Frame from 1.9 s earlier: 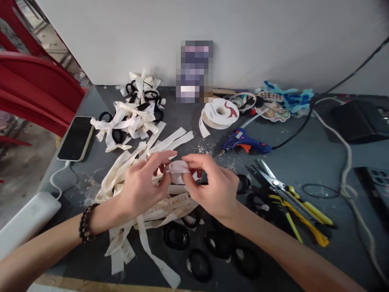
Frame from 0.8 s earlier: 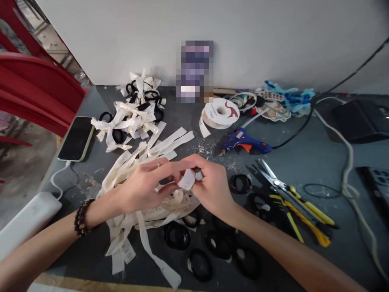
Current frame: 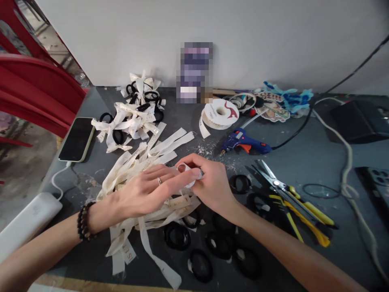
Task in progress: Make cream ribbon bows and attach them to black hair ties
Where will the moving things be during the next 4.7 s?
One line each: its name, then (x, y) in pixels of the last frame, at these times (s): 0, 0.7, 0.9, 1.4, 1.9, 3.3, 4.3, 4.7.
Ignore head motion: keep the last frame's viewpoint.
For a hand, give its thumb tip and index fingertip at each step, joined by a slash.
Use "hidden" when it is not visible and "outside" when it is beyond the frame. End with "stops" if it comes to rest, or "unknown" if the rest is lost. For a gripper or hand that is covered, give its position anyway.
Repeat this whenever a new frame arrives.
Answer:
cream ribbon bow: (187, 173) (182, 173) (182, 173) (179, 173) (185, 177) (175, 164) (179, 173) (179, 175)
left hand: (170, 183)/(197, 170) (171, 172)/(179, 143) (167, 170)/(180, 145) (161, 166)/(186, 143) unknown
right hand: (185, 174)/(177, 171) (180, 173)/(175, 175) (182, 174)/(174, 173) (183, 170)/(180, 169) (181, 172)/(180, 175) (181, 164)/(177, 166) (183, 158)/(186, 166) (183, 159)/(184, 168)

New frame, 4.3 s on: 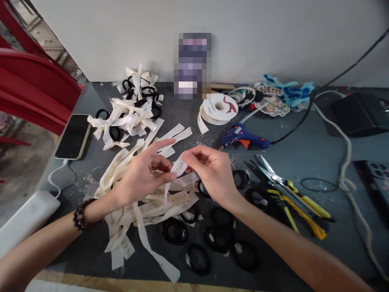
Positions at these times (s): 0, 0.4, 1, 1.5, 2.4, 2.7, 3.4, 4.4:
cream ribbon bow: (176, 170) (176, 171) (176, 173) (180, 158) (171, 165) (173, 169) (168, 166) (168, 162)
left hand: (178, 176)/(174, 142) (179, 181)/(175, 145) (180, 183)/(178, 153) (169, 161)/(167, 151) (173, 166)/(175, 145) (174, 167)/(182, 150) (175, 163)/(171, 165) (179, 169)/(168, 153)
right hand: (180, 155)/(183, 162) (179, 156)/(181, 164) (177, 158)/(180, 166) (203, 139)/(200, 149) (170, 169)/(175, 172) (172, 169)/(177, 172) (172, 165)/(173, 169) (174, 162)/(176, 166)

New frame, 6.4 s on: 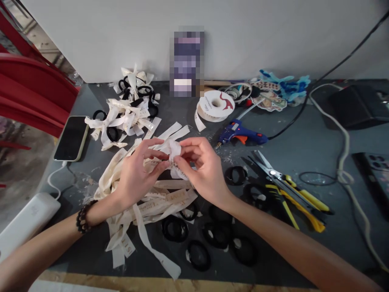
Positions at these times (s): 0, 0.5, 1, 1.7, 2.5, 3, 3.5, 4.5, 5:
cream ribbon bow: (173, 157) (172, 156) (169, 157) (171, 157) (167, 158) (164, 165) (174, 156) (170, 159) (170, 161)
left hand: (168, 160)/(163, 143) (163, 163)/(162, 145) (175, 169)/(164, 146) (170, 164)/(162, 140) (169, 163)/(160, 137) (170, 159)/(161, 141) (168, 160)/(166, 159) (163, 162)/(163, 166) (167, 163)/(162, 171)
right hand: (175, 159)/(180, 147) (169, 167)/(177, 149) (171, 166)/(177, 149) (173, 161)/(182, 145) (171, 165)/(173, 150) (167, 177)/(163, 163) (171, 160)/(174, 162) (173, 165)/(173, 154) (172, 164)/(178, 146)

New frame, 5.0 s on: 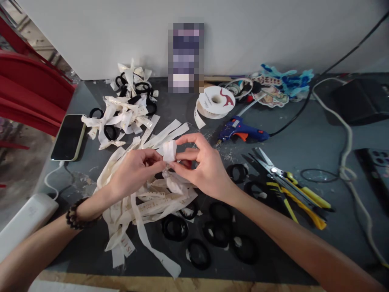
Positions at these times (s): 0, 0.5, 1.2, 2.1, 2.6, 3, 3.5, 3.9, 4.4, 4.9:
cream ribbon bow: (169, 160) (162, 152) (162, 152) (173, 155) (173, 158) (173, 158) (172, 158) (172, 160) (173, 165) (173, 154)
left hand: (165, 162)/(161, 170) (152, 145)/(148, 154) (162, 157)/(150, 156) (168, 161)/(168, 158) (166, 163)/(172, 158) (169, 161)/(172, 157) (170, 164)/(170, 158) (170, 164)/(172, 156) (178, 172)/(173, 153) (171, 162)/(163, 141)
right hand: (171, 163)/(177, 145) (166, 171)/(167, 158) (171, 163)/(175, 148) (172, 161)/(173, 149) (168, 169)/(171, 139) (169, 164)/(172, 144) (172, 159)/(172, 153) (173, 157)/(176, 158) (180, 149)/(183, 153) (173, 155)/(180, 146)

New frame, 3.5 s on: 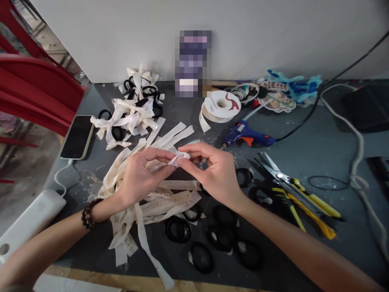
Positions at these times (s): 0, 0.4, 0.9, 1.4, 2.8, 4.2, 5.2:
cream ribbon bow: (177, 159) (178, 161) (179, 166) (179, 155) (181, 160) (184, 169) (184, 169)
left hand: (176, 165)/(176, 159) (176, 165)/(178, 158) (183, 173)/(179, 154) (177, 163)/(169, 143) (168, 158)/(169, 161) (163, 160)/(172, 163) (167, 165)/(168, 169)
right hand: (178, 161)/(178, 155) (179, 158)/(182, 160) (186, 151)/(189, 154) (179, 157)/(186, 148) (178, 165)/(183, 144) (176, 166)/(186, 171) (180, 169)/(180, 170)

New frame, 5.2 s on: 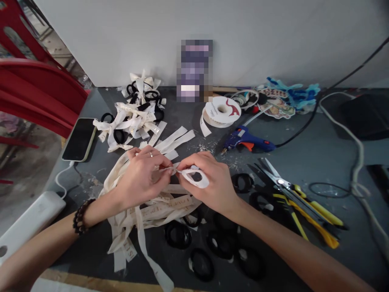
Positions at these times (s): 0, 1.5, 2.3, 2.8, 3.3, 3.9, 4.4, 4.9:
cream ribbon bow: (185, 173) (184, 167) (188, 165) (183, 165) (178, 159) (175, 156) (167, 151) (171, 158)
left hand: (168, 169)/(169, 173) (174, 172)/(173, 175) (173, 167)/(169, 153) (169, 161)/(165, 148) (169, 154)/(164, 140) (174, 157)/(171, 149) (169, 155)/(168, 153) (171, 159)/(172, 165)
right hand: (181, 172)/(181, 174) (180, 174)/(182, 173) (179, 169)/(180, 166) (176, 170)/(177, 171) (176, 165)/(178, 163) (178, 162)/(177, 159) (174, 168)/(179, 160) (181, 164)/(177, 168)

